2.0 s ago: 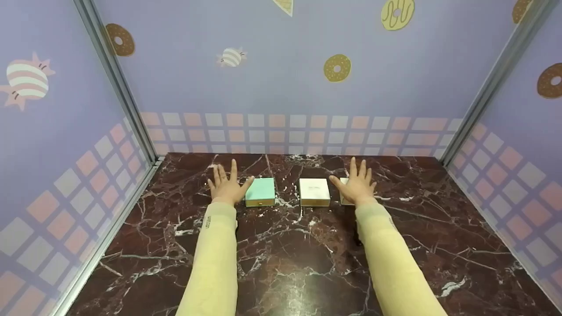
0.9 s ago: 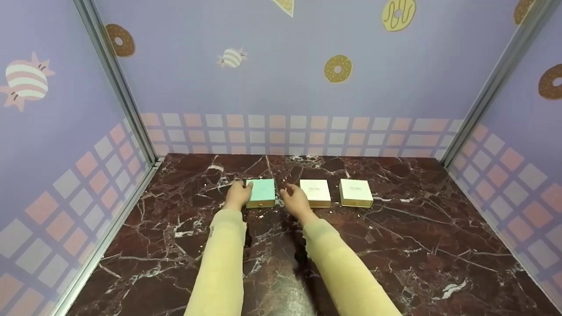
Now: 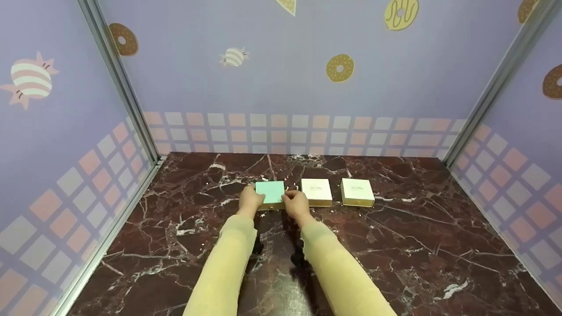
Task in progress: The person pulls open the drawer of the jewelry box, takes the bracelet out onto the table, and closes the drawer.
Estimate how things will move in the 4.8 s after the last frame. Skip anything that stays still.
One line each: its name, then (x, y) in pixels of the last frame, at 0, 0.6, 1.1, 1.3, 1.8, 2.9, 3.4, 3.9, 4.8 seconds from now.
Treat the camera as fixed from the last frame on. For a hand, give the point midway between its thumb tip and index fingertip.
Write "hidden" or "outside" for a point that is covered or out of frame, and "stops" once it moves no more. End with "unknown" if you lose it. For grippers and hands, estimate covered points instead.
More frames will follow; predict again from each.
mint green jewelry box: (270, 194) (273, 200) (277, 207) (280, 211) (287, 220) (300, 226) (304, 225) stops
left hand: (256, 186) (260, 190) (264, 195) (267, 199) (275, 210) (288, 216) (294, 215) stops
right hand: (280, 191) (283, 196) (286, 202) (289, 205) (298, 212) (306, 207) (305, 205) (306, 204) (319, 216)

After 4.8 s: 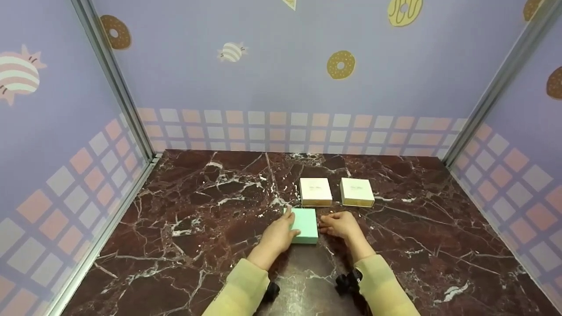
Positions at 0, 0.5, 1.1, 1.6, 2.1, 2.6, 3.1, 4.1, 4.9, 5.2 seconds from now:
right hand: (318, 217) (314, 221) (314, 221) (318, 222) (325, 222) (332, 222) (337, 222) (341, 222) (335, 217) (330, 226)

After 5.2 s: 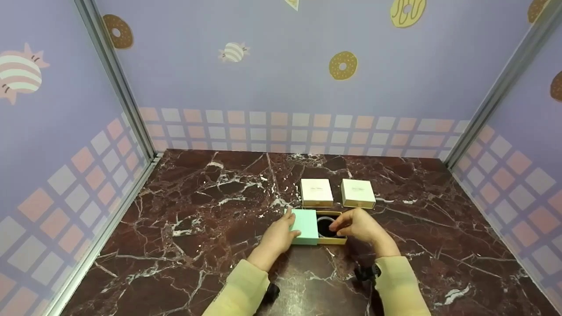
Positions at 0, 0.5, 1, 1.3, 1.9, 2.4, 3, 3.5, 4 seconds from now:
translucent bangle bracelet: (326, 226) (325, 225) (325, 225) (325, 224) (326, 225) (328, 223) (350, 210) (373, 208) (391, 215)
right hand: (331, 228) (327, 228) (324, 230) (324, 230) (326, 231) (329, 228) (350, 216) (372, 213) (388, 221)

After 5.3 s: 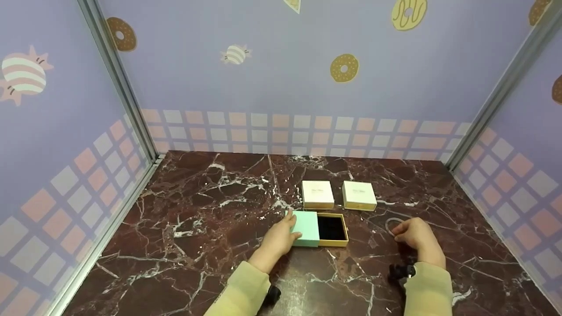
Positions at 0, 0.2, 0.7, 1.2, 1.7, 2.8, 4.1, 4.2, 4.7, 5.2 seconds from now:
right hand: (391, 233) (392, 233) (386, 218) (364, 219) (350, 221) (337, 226) (314, 226) (314, 226) (315, 224) (317, 210)

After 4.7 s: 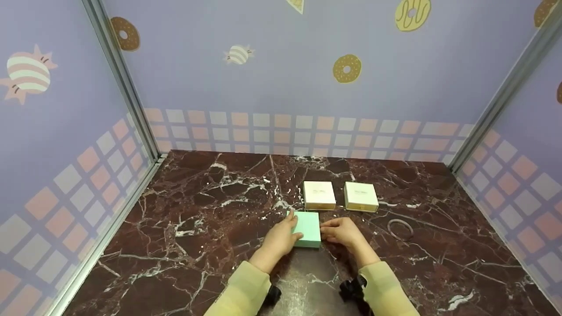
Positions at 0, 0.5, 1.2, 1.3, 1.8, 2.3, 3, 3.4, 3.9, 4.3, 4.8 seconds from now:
mint green jewelry box: (307, 229) (307, 228) (302, 228) (301, 227) (295, 225) (287, 219) (275, 202) (272, 196) stops
left hand: (298, 221) (299, 225) (291, 222) (287, 221) (272, 217) (272, 209) (261, 193) (259, 187) (258, 186) (257, 184) (280, 168)
right hand: (316, 225) (319, 211) (312, 213) (313, 215) (306, 222) (297, 221) (284, 203) (281, 197) (281, 196) (286, 189) (318, 175)

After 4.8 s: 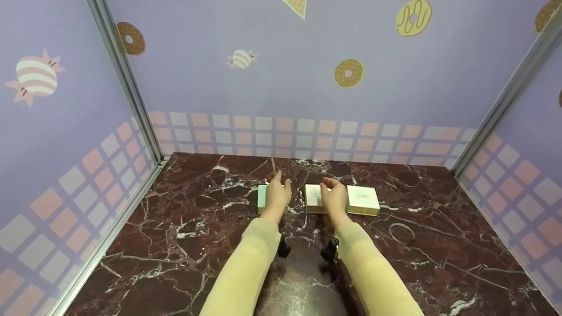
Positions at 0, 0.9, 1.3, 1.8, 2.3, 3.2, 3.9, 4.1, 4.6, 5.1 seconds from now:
pale pinkish-white jewelry box: (314, 198) (320, 199) (319, 201) (318, 210) (315, 222) (312, 233) (311, 237) (311, 239) (313, 238) (312, 233)
left hand: (281, 171) (305, 193) (303, 195) (303, 203) (299, 216) (297, 232) (299, 220) (301, 226) stops
right hand: (319, 178) (329, 190) (329, 194) (328, 203) (325, 216) (321, 223) (317, 223) (316, 223) (322, 220) (324, 223)

